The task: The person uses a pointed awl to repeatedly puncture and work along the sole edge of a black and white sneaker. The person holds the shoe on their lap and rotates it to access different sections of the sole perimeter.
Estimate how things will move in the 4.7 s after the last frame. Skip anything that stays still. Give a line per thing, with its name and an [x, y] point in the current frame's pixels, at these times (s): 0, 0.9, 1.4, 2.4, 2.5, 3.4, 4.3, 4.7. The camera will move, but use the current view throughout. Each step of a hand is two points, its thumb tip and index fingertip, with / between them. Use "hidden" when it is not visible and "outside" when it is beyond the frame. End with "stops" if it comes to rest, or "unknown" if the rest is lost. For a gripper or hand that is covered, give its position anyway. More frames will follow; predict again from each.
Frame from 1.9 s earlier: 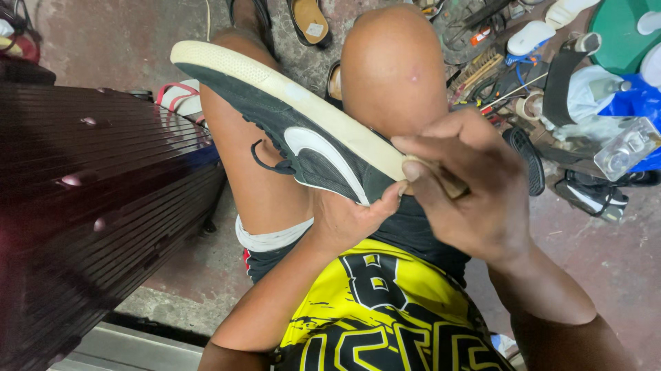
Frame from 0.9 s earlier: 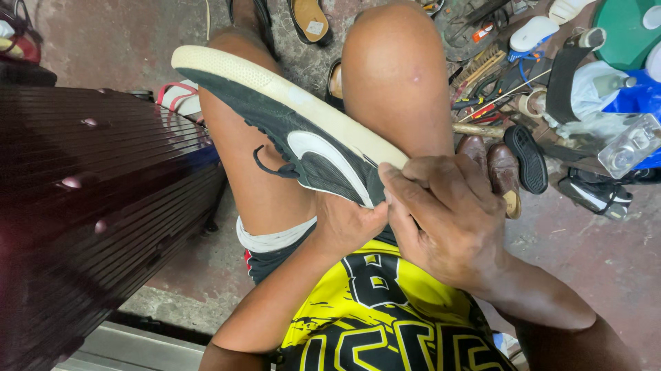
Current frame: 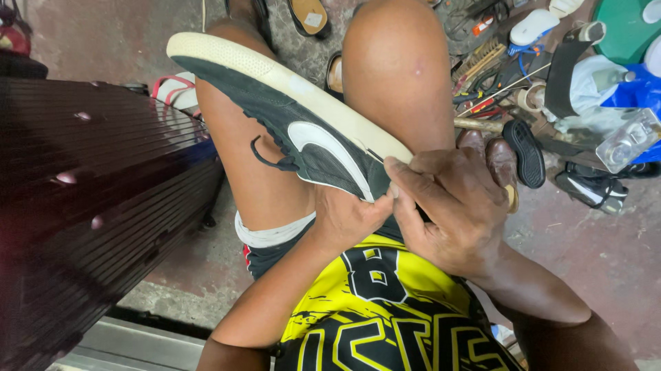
wooden-handled awl: [380, 161] [392, 176] [392, 175] [391, 180] [392, 180] [386, 175] [383, 170] [377, 175]
left hand: [396, 188]/[381, 161] [396, 183]/[386, 163] [394, 176]/[386, 154] [391, 177]/[384, 160] [391, 182]/[384, 163] [383, 172]/[380, 146] [388, 175]/[378, 150] [379, 174]/[373, 147]
right hand: [404, 186]/[396, 166] [391, 178]/[383, 156] [392, 172]/[381, 151] [379, 168]/[370, 142] [379, 170]/[372, 144] [374, 161]/[369, 134] [366, 159]/[357, 132] [367, 161]/[356, 134]

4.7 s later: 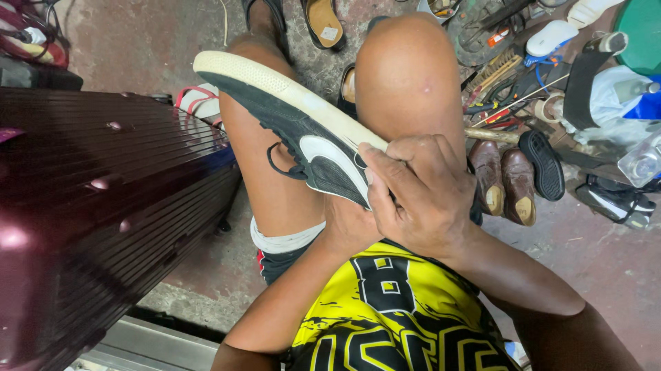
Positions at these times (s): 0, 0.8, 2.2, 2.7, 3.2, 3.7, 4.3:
black and white sneaker: [308, 128] [302, 129] [299, 129] [300, 132] [296, 129] stops
wooden-handled awl: [386, 185] [372, 178] hidden hidden hidden hidden hidden
left hand: [389, 184]/[383, 157] [382, 181]/[380, 159] [385, 183]/[371, 152] [395, 187]/[380, 166] [399, 195]/[376, 155] [395, 188]/[373, 154] [384, 180]/[368, 153]
right hand: [376, 172]/[366, 146] [364, 167]/[354, 142] [360, 171]/[348, 136] [365, 175]/[349, 138] [363, 174]/[348, 141] [358, 169]/[342, 133] [351, 163]/[336, 124]

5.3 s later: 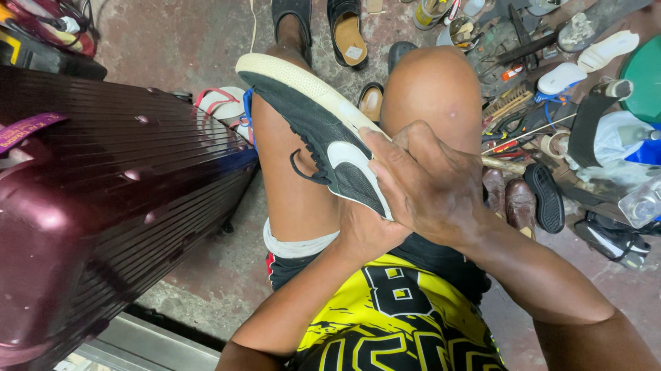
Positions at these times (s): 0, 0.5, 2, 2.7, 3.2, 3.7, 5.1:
black and white sneaker: [322, 132] [324, 134] [334, 160] [330, 163] [328, 162] [328, 162] [338, 171]
left hand: [396, 176]/[388, 164] [426, 207]/[389, 158] [403, 215]/[396, 190] [407, 213]/[397, 191] [419, 224]/[394, 187] [416, 221]/[390, 181] [328, 147]/[301, 99]
right hand: [377, 169]/[368, 129] [374, 167]/[364, 129] [379, 197]/[374, 169] [371, 194]/[360, 163] [370, 188]/[354, 159] [363, 186]/[351, 156] [382, 194]/[377, 169]

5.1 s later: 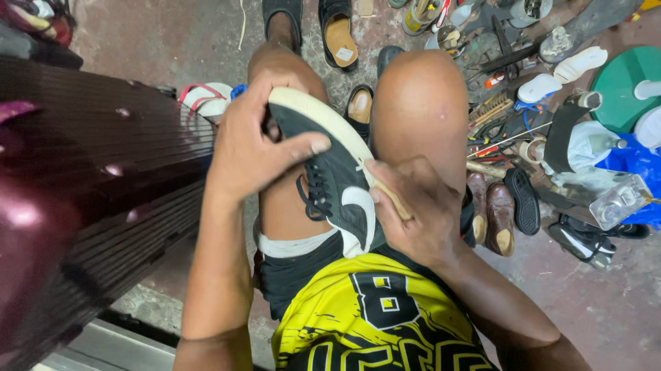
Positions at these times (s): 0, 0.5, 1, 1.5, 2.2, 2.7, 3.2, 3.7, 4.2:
black and white sneaker: [333, 167] [335, 181] [340, 179] [340, 182] [342, 180] [340, 178] [337, 178] [331, 185] [332, 181]
wooden-handled awl: [386, 192] [384, 210] [386, 210] [388, 213] [387, 210] [382, 207] hidden hidden hidden
left hand: [323, 143]/[295, 93] [298, 111]/[303, 116] [304, 113]/[306, 118] [303, 112]/[308, 117] [307, 117]/[310, 119] [307, 114]/[310, 116] [307, 112]/[310, 113] [267, 110]/[307, 122] [272, 107]/[309, 126]
right hand: [376, 191]/[372, 165] [370, 203]/[368, 182] [372, 201]/[370, 182] [378, 203]/[373, 179] [375, 201]/[373, 175] [372, 199]/[368, 172] [368, 196]/[362, 168] [371, 197]/[360, 172] [368, 194]/[357, 168]

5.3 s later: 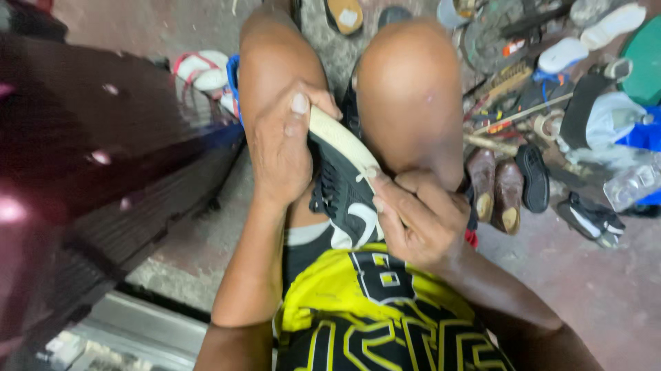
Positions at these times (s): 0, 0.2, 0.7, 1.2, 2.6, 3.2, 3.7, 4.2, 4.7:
black and white sneaker: [343, 175] [348, 171] [348, 164] [344, 162] [345, 162] [350, 167] [358, 168] [350, 198] [368, 206]
wooden-handled awl: hidden hidden [383, 188] [377, 182] [377, 175] [372, 159] [459, 147] [424, 188] [417, 224]
left hand: [296, 99]/[326, 118] [302, 93]/[332, 116] [304, 86]/[332, 108] [301, 87]/[332, 109] [306, 88]/[341, 110] [324, 95]/[352, 116] [313, 110]/[342, 114] [302, 148]/[326, 127] [349, 170]/[358, 139]
right hand: [383, 194]/[376, 176] [387, 193]/[379, 171] [383, 188]/[378, 161] [378, 183]/[370, 156] [381, 179]/[375, 154] [376, 171]/[370, 145] [470, 143]/[467, 103] [425, 200]/[422, 170] [403, 220]/[404, 195]

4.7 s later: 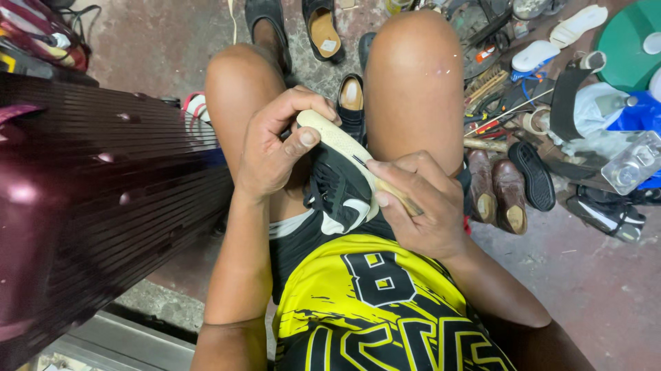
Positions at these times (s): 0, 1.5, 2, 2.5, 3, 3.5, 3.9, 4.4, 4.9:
black and white sneaker: [341, 173] [355, 142] [355, 142] [355, 145] [360, 150] [381, 147] stops
wooden-handled awl: [393, 191] [386, 149] [383, 145] [381, 144] [405, 161] [436, 169] [436, 167] [432, 163] [430, 157]
left hand: [316, 134]/[328, 114] [361, 127]/[351, 86] [361, 127]/[355, 82] [367, 129]/[359, 84] [368, 145]/[361, 102] [396, 141]/[390, 102] [400, 141]/[390, 102] [399, 140]/[388, 101] [398, 139]/[385, 101]
right hand: [380, 190]/[375, 161] [392, 159]/[383, 126] [388, 155]/[381, 123] [386, 153]/[379, 120] [405, 161]/[398, 132] [424, 160]/[420, 136] [424, 159]/[420, 133] [422, 154]/[416, 127] [423, 150]/[415, 119]

